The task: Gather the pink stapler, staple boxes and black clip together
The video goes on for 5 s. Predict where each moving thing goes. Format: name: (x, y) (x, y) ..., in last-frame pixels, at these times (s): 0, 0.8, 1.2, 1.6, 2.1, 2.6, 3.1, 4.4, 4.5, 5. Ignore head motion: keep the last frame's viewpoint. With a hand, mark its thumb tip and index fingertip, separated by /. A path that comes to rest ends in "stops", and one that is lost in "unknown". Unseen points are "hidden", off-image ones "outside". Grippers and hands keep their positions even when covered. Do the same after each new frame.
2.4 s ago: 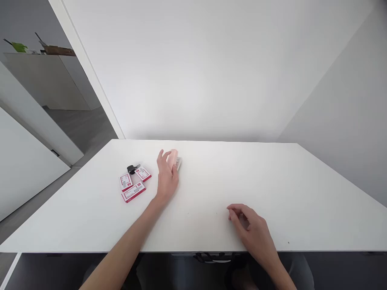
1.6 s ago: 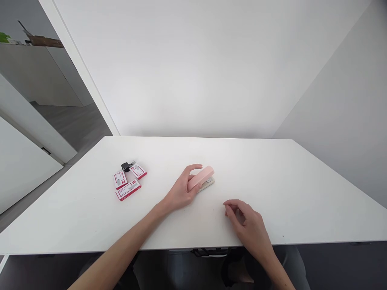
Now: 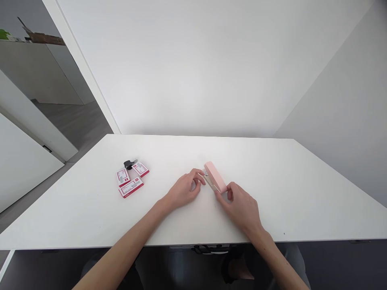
pink stapler: (215, 177) (228, 184) stops
red and white staple box: (123, 176) (123, 176) (123, 176) (133, 171) (185, 173) (193, 178) (206, 178) (220, 189) stops
red and white staple box: (140, 168) (140, 168) (140, 168) (146, 167) (193, 173) (206, 180) hidden hidden hidden hidden
left hand: (200, 185)/(205, 177) (182, 181)/(188, 180) (143, 182)/(134, 169) (157, 179)/(151, 170) (197, 192)/(196, 180) (198, 185)/(194, 165) (211, 184)/(206, 169) (224, 205)/(220, 175) (222, 205)/(217, 174) (146, 187)/(138, 173)
right hand: (218, 193)/(228, 199) (238, 200)/(243, 209) (243, 200)/(243, 208) (244, 198)/(244, 207) (244, 198)/(244, 207) (244, 197)/(244, 206) (244, 197)/(244, 206) (241, 199)/(237, 201) stops

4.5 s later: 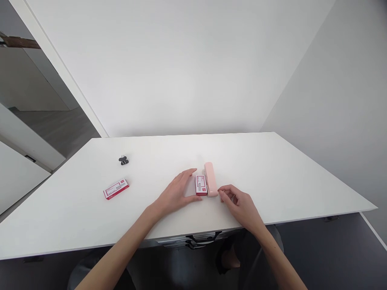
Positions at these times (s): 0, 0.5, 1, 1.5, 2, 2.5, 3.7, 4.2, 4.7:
red and white staple box: (116, 188) (119, 188) (136, 192) (191, 184) (202, 180) stops
left hand: (202, 199)/(198, 170) (129, 188)/(121, 176) (139, 199)/(131, 178) (194, 195)/(192, 170) (207, 192)/(206, 169) (199, 198)/(193, 171) (201, 196)/(198, 170) (138, 161)/(131, 154) (125, 160)/(125, 158)

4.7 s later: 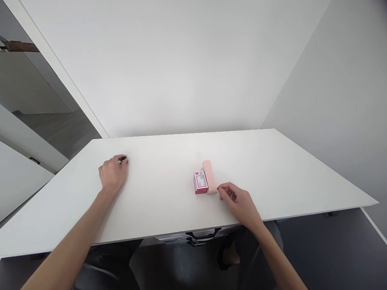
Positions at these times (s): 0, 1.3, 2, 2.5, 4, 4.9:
pink stapler: (209, 176) (209, 176) (209, 176) (209, 176) (215, 178) (263, 174)
red and white staple box: (201, 180) (201, 180) (201, 180) (201, 180) (206, 182) (254, 178)
black binder clip: (122, 160) (194, 165) (196, 166) (197, 167) (196, 170) (240, 167)
left hand: (125, 161)/(125, 158) (193, 169)/(197, 162) (183, 171)/(193, 159) (183, 174)/(195, 162) (148, 161)/(148, 154) (149, 161)/(150, 154)
right hand: (219, 189)/(218, 194) (219, 188)/(218, 194) (219, 187)/(218, 194) (219, 188)/(217, 194) (173, 176)/(183, 165) (217, 170)/(222, 161)

